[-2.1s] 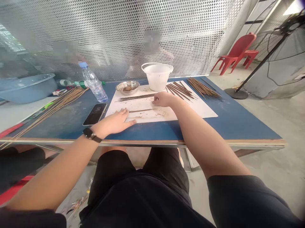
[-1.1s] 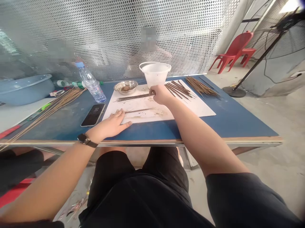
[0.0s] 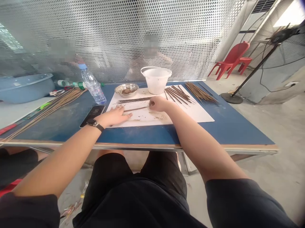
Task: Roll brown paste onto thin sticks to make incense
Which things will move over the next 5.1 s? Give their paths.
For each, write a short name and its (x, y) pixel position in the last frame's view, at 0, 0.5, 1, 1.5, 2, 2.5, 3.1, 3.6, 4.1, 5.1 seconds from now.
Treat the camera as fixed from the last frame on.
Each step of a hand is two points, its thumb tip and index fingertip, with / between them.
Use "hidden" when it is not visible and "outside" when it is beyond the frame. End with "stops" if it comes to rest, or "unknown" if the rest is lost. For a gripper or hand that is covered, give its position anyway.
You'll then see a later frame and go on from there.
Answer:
left hand: (133, 114)/(124, 106) (138, 118)/(130, 107) (137, 124)/(130, 112) (135, 123)/(129, 111) (135, 117)/(127, 106) (131, 122)/(124, 112) (127, 124)/(121, 112) (128, 116)/(122, 105) (135, 127)/(132, 112) (132, 116)/(130, 107)
right hand: (153, 108)/(150, 107) (154, 109)/(154, 109) (149, 108)/(155, 108) (150, 103)/(155, 105) (151, 104)/(156, 105) unknown

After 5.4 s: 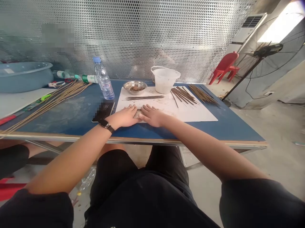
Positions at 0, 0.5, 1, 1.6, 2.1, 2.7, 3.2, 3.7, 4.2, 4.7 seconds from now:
left hand: (142, 118)/(138, 106) (141, 113)/(135, 104) (148, 122)/(144, 110) (151, 125)/(144, 111) (148, 116)/(140, 104) (146, 114)/(136, 104) (142, 122)/(134, 110) (138, 117)/(138, 108) (136, 114)/(133, 104) (139, 125)/(132, 111)
right hand: (138, 116)/(140, 109) (137, 110)/(142, 106) (144, 116)/(147, 110) (146, 118)/(147, 111) (145, 111)/(148, 105) (145, 110)/(147, 106) (141, 119)/(144, 110) (133, 115)/(134, 109) (132, 110)/(136, 105) (135, 119)/(138, 112)

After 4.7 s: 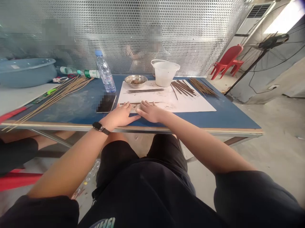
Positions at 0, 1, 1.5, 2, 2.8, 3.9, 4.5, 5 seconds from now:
left hand: (141, 116)/(134, 104) (142, 109)/(139, 100) (143, 117)/(138, 107) (141, 107)/(133, 97) (139, 108)/(130, 99) (135, 109)/(126, 100) (134, 116)/(124, 103) (133, 109)/(123, 99)
right hand: (136, 110)/(139, 104) (135, 107)/(135, 102) (136, 111)/(138, 106) (136, 103)/(138, 100) (137, 104)/(141, 100) (142, 106)/(146, 100) (144, 109)/(147, 103) (143, 105)/(146, 98)

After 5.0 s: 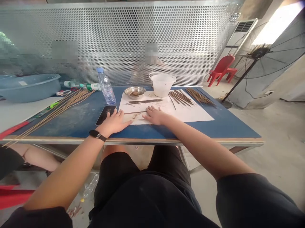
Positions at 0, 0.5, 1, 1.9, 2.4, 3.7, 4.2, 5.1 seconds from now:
thin stick coated in brown paste: (135, 113) (136, 112) (138, 112) (147, 99) (147, 99) (154, 108) (155, 110) (154, 112)
left hand: (132, 120)/(123, 110) (131, 118)/(124, 110) (121, 115)/(119, 117) (128, 97)/(127, 99) (128, 99)/(126, 101) (126, 104)/(126, 106) (129, 106)/(129, 108) (130, 108)/(130, 111)
right hand: (142, 116)/(145, 109) (143, 113)/(146, 108) (159, 112)/(158, 112) (164, 96)/(167, 99) (165, 94)/(168, 98) (171, 104)/(173, 105) (140, 111)/(144, 104) (132, 119)/(139, 110)

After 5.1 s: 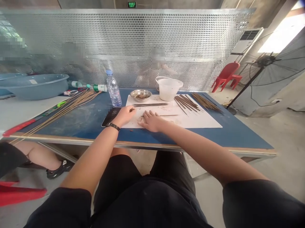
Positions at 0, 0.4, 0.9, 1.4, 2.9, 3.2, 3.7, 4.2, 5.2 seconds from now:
right hand: (138, 122)/(144, 113) (134, 119)/(142, 111) (134, 123)/(141, 114) (135, 124)/(142, 114) (135, 129)/(141, 118) (132, 120)/(140, 112) (131, 126)/(137, 117) (132, 130)/(138, 119) (131, 120)/(139, 110)

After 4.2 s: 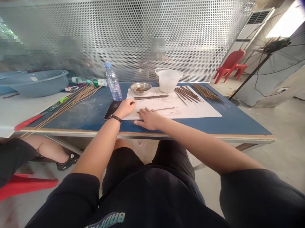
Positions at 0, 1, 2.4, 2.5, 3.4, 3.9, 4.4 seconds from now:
thin stick coated in brown paste: (156, 110) (155, 108) (156, 110) (156, 110) (164, 105) (158, 105) (156, 106)
left hand: (136, 104)/(135, 106) (136, 104)/(136, 107) (136, 104)/(136, 107) (136, 104)/(136, 106) (164, 105)/(161, 105) (171, 104)/(169, 108) (167, 104)/(165, 106)
right hand: (132, 121)/(138, 111) (131, 112)/(139, 103) (174, 105)/(173, 102) (178, 105)/(176, 105) (172, 104)/(172, 104) (172, 104)/(172, 104) (180, 95)/(180, 97)

